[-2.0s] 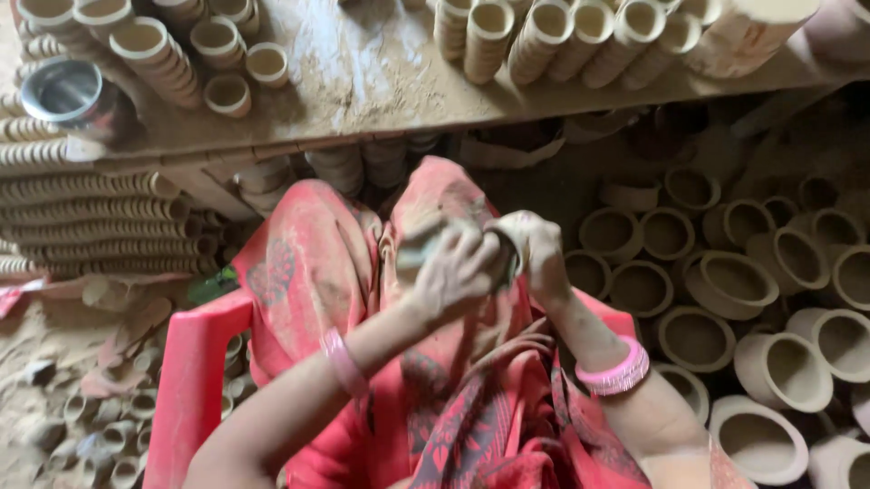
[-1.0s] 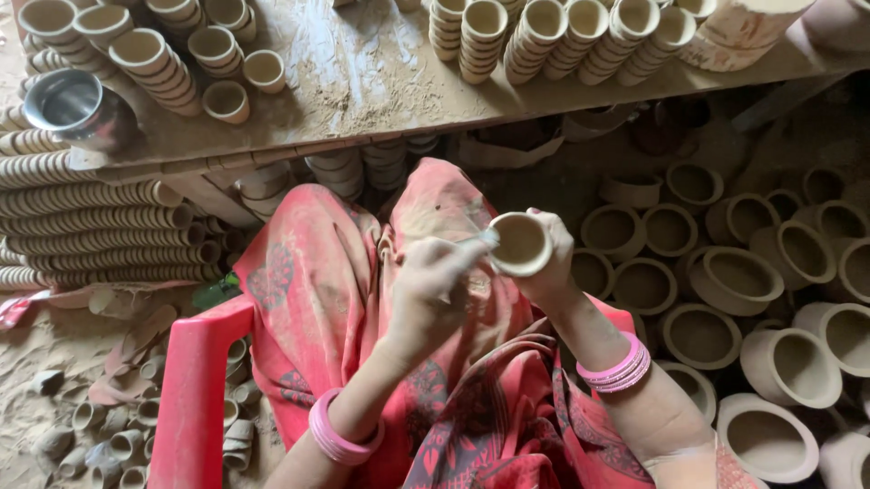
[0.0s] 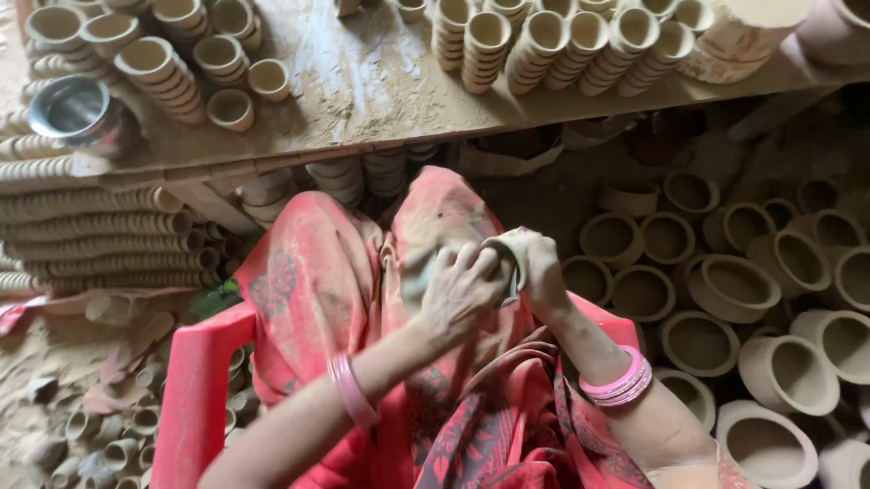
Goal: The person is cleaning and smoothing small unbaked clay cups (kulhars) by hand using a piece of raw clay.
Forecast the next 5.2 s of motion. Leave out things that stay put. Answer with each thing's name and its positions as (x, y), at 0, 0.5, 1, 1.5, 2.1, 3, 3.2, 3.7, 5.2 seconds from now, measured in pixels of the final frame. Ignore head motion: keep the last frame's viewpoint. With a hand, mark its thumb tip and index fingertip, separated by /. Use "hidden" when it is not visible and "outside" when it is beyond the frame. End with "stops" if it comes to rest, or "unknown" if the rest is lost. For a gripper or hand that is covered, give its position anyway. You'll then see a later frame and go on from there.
small clay cup: (503, 264) (532, 237) (514, 236) (529, 257) (517, 273) hidden hidden hidden hidden
flat piece of raw clay: (420, 278) (417, 254) (412, 261) (415, 258) (490, 233) (527, 281) hidden hidden hidden
left hand: (498, 297)/(510, 270) (424, 264)/(429, 228) (415, 270)/(416, 238) (426, 279)/(431, 236) (504, 300)/(509, 243) (538, 327)/(570, 286) (530, 337)/(569, 305) (518, 287)/(504, 227) (534, 305)/(543, 269)
right hand: (526, 234)/(494, 241) (534, 219)/(502, 232) (543, 203)/(489, 215) (546, 211)/(502, 243) (490, 271)/(493, 248) (527, 222)/(490, 225) (519, 242)/(492, 251) (502, 276)/(498, 270) (498, 254)/(493, 249)

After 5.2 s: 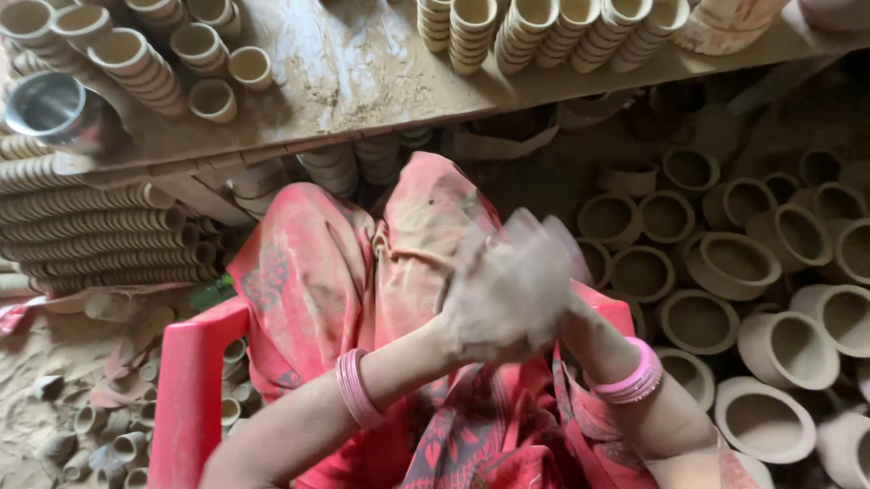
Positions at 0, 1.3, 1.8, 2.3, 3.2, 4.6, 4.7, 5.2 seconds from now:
small clay cup: hidden (501, 264) (525, 254) (506, 232) (491, 259) (483, 269) (490, 253) hidden
flat piece of raw clay: hidden (454, 267) (418, 247) (436, 259) hidden (424, 280) (419, 231) (431, 262)
left hand: (528, 304)/(535, 267) (446, 211)/(469, 203) (380, 209)/(410, 188) (408, 218)/(432, 189) (477, 248)/(468, 198) (427, 227)/(432, 196) (407, 223)/(414, 186) (532, 319)/(539, 249)
right hand: (489, 255)/(485, 249) (509, 266)/(504, 247) (551, 215)/(491, 242) (534, 214)/(499, 213) (466, 280)/(478, 227) (463, 290)/(473, 242) (466, 276)/(485, 221) (476, 288)/(488, 232)

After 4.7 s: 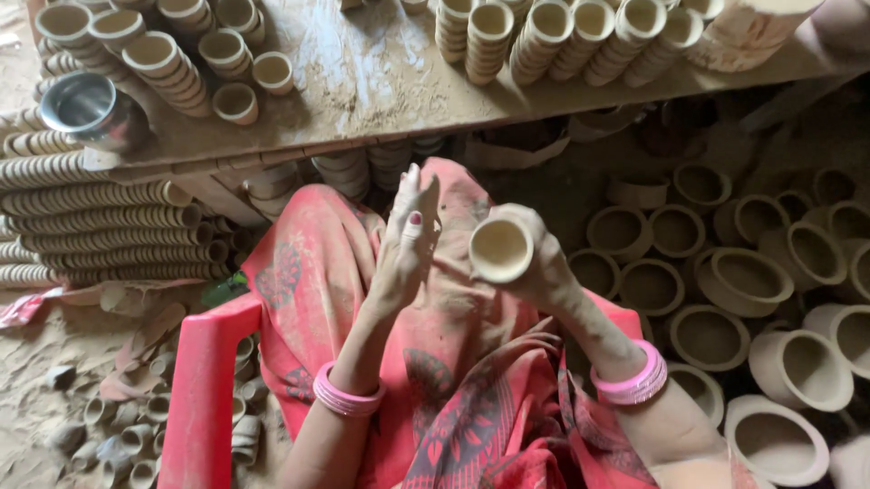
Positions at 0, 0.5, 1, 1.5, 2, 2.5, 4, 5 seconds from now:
small clay cup: (500, 249) hidden hidden hidden (514, 258) (479, 228) (486, 231) (486, 243)
flat piece of raw clay: (430, 224) (440, 256) (449, 285) (457, 311) (435, 244) (462, 279) (439, 266) (443, 242)
left hand: (418, 216)/(426, 179) (542, 315)/(553, 244) (523, 300)/(526, 241) (489, 226)/(502, 201) (419, 201)/(431, 182) (445, 218)/(467, 194) (422, 221)/(456, 194) (416, 209)/(438, 185)
right hand: (475, 271)/(496, 216) (483, 283)/(498, 228) (480, 306)/(486, 289) (474, 316)/(477, 296) (474, 292)/(507, 216) (513, 232)/(491, 236) (502, 260)/(493, 237) (508, 237)/(485, 222)

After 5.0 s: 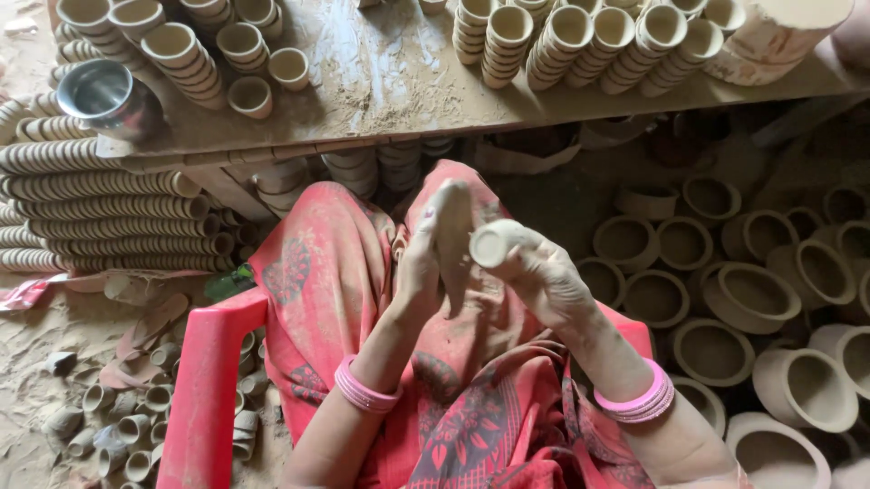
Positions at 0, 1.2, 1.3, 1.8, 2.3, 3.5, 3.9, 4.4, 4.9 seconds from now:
small clay cup: (498, 247) (496, 245) (498, 248) hidden hidden (489, 240) (495, 249) (502, 260) (477, 262)
flat piece of raw clay: (454, 244) hidden hidden (465, 224) hidden (442, 237) (460, 232) (449, 260) (439, 285)
left hand: (428, 210)/(451, 186) (472, 238)/(482, 199) (477, 242)/(487, 203) (502, 272)/(510, 216) (489, 240)/(494, 197) (421, 205)/(451, 192) (494, 272)/(502, 220) (489, 242)/(489, 206) (443, 222)/(465, 216)
right hand: (521, 243)/(497, 226) (494, 277)/(490, 247) (494, 279)/(488, 251) (504, 265)/(499, 245) (494, 279)/(487, 263) (505, 276)/(497, 254) (511, 258)/(498, 237) (503, 269)/(495, 256) (497, 292)/(484, 272)

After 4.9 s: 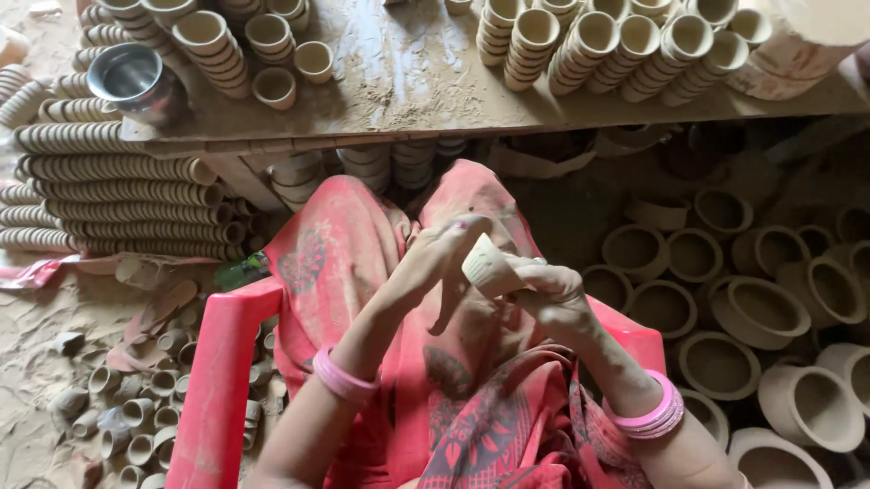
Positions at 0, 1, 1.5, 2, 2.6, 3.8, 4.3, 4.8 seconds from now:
small clay cup: (491, 266) (493, 265) (503, 256) (499, 258) (495, 261) (492, 259) (508, 225) (349, 78)
flat piece of raw clay: (450, 288) (483, 325) (472, 274) (482, 253) hidden hidden (380, 209) (397, 231)
left hand: (458, 226)/(478, 221) (468, 246)/(504, 244) (452, 244)/(478, 235) (523, 305)/(530, 250) (467, 214)/(464, 181) (471, 215)/(473, 179) (347, 181)/(378, 164) (363, 209)/(390, 193)
right hand: (509, 297)/(498, 277) (494, 308)/(487, 275) (511, 280)/(505, 256) (511, 276)/(506, 259) (508, 292)/(497, 276) (511, 288)/(494, 269) (512, 262)/(508, 245) (379, 126)/(370, 113)

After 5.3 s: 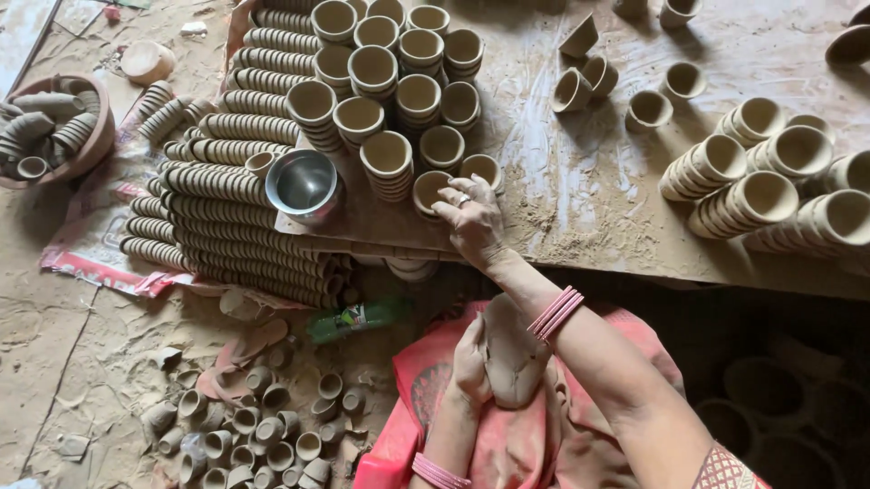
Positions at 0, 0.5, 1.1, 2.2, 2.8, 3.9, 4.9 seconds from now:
small clay cup: (432, 193) (414, 218) stops
flat piece of raw clay: (514, 350) (511, 359) (499, 360) (569, 412) (606, 440) (588, 448) outside
small patterned clay cup: (571, 91) (571, 91) (545, 135) (640, 433) outside outside hidden
left hand: (478, 315)/(510, 306) (475, 326)/(509, 312) (462, 328)/(499, 314) (545, 362)/(594, 343) (573, 411)/(615, 391) (569, 435)/(590, 381) outside/(670, 429)
right hand: (455, 220)/(437, 204) (521, 173)/(536, 134) (559, 164)/(554, 149) (666, 380)/(604, 384) (730, 423)/(665, 419) (756, 404)/(683, 416) (683, 482)/(667, 464)

